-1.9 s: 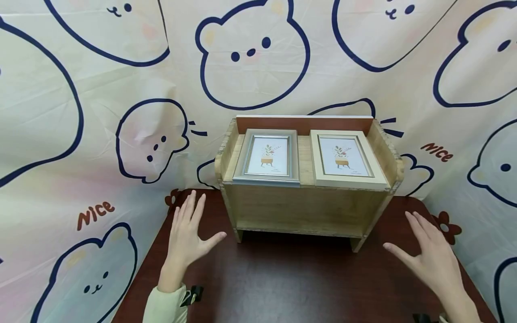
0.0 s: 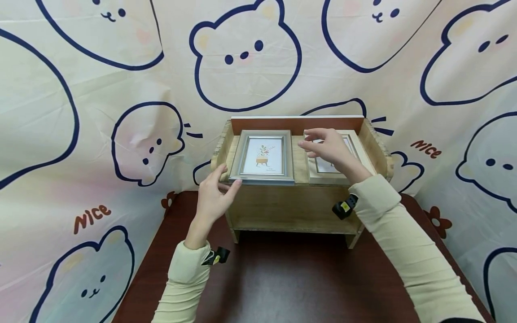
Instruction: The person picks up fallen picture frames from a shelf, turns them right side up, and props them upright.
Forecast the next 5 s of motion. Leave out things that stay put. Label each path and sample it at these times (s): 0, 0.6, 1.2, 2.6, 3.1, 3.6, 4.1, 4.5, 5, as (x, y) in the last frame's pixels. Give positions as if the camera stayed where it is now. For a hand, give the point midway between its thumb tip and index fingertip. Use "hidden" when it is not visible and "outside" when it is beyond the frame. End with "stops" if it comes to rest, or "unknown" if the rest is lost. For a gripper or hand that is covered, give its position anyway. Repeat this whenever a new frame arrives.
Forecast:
silver-gray picture frame: (263, 156) (263, 156) (264, 156) (264, 149) (265, 144) (265, 143) (266, 141) (267, 138) (267, 134)
left hand: (228, 172) (231, 171) (231, 171) (233, 175) (234, 168) (235, 164) (236, 162) (238, 159) (238, 157)
right hand: (296, 138) (285, 148) (284, 151) (287, 145) (289, 142) (288, 139) (290, 138) stops

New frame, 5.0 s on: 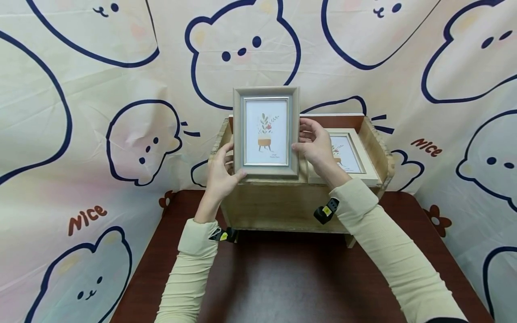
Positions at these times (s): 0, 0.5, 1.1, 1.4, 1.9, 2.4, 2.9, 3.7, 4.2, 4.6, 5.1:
left hand: (236, 157) (236, 156) (235, 156) (235, 156) (234, 156) (233, 158) (234, 163) (239, 165) (239, 166) (241, 167) (244, 167)
right hand: (290, 133) (291, 131) (293, 103) (293, 103) (291, 100) (290, 99) (289, 97) (281, 94) (270, 92) (267, 92) (264, 95)

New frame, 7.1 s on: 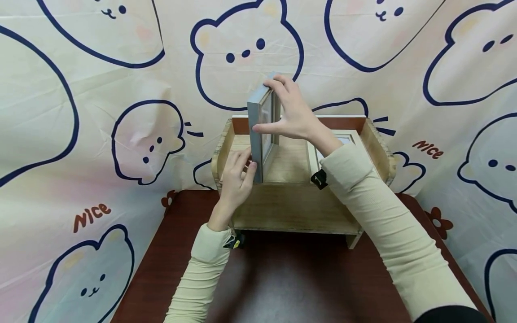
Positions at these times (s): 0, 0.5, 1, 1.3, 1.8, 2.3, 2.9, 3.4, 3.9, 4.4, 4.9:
silver-gray picture frame: (264, 127) (266, 127) (268, 127) (268, 127) (265, 127) (251, 130) stops
left hand: (250, 154) (256, 157) (259, 157) (258, 154) (243, 151) (230, 155) (229, 154) (234, 148) (242, 135) stops
right hand: (254, 105) (257, 107) (259, 106) (258, 107) (251, 106) (228, 112) (231, 115) (232, 101) (235, 97) (238, 101) (242, 101)

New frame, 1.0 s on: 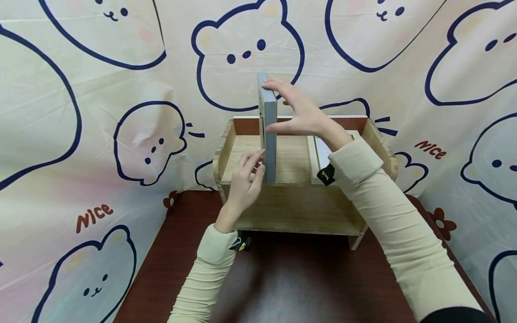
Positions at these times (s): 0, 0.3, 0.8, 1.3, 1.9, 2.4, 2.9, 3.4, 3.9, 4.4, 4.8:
silver-gray picture frame: (268, 127) (269, 128) (265, 128) (251, 130) (256, 132) stops
left hand: (259, 157) (259, 155) (244, 152) (231, 155) (230, 155) (235, 148) (242, 136) (243, 134) (241, 134) (237, 133) (234, 132)
right hand: (259, 107) (259, 108) (252, 107) (229, 113) (231, 116) (232, 102) (235, 98) (239, 102) (243, 102) (251, 97) (253, 96)

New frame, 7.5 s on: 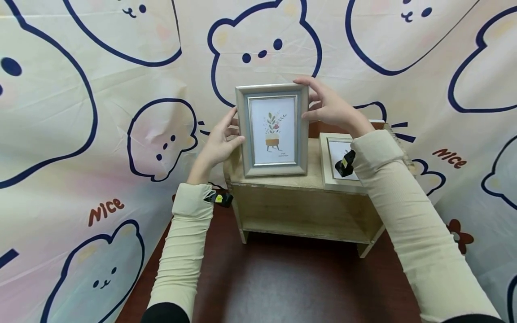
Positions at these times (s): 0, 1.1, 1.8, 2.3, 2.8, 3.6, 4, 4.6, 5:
cream picture frame: (353, 160) (353, 160) (353, 160) (353, 160) (353, 160) (354, 160) (355, 159) (357, 151) (357, 145)
left hand: (237, 121) (229, 128) (270, 159) (302, 168) (329, 158) (328, 162) (330, 162) stops
right hand: (292, 98) (313, 102) (353, 146) (378, 164) (379, 156) (370, 148) (370, 146) (378, 137) (384, 131)

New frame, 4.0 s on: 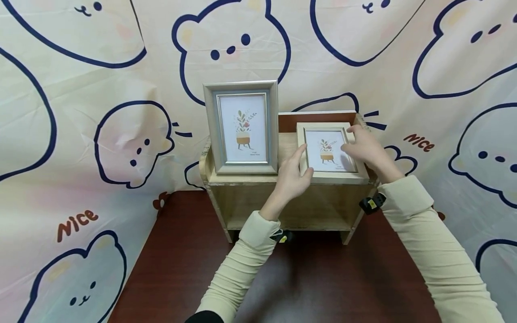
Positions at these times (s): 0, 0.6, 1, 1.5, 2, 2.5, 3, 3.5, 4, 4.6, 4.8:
cream picture frame: (328, 151) (330, 143) (330, 138) (331, 135) (332, 132) (334, 129) stops
right hand: (342, 137) (348, 128) (354, 122) (354, 122) (357, 119) (361, 114) (358, 111) (358, 103) (356, 92) (352, 82) (348, 81)

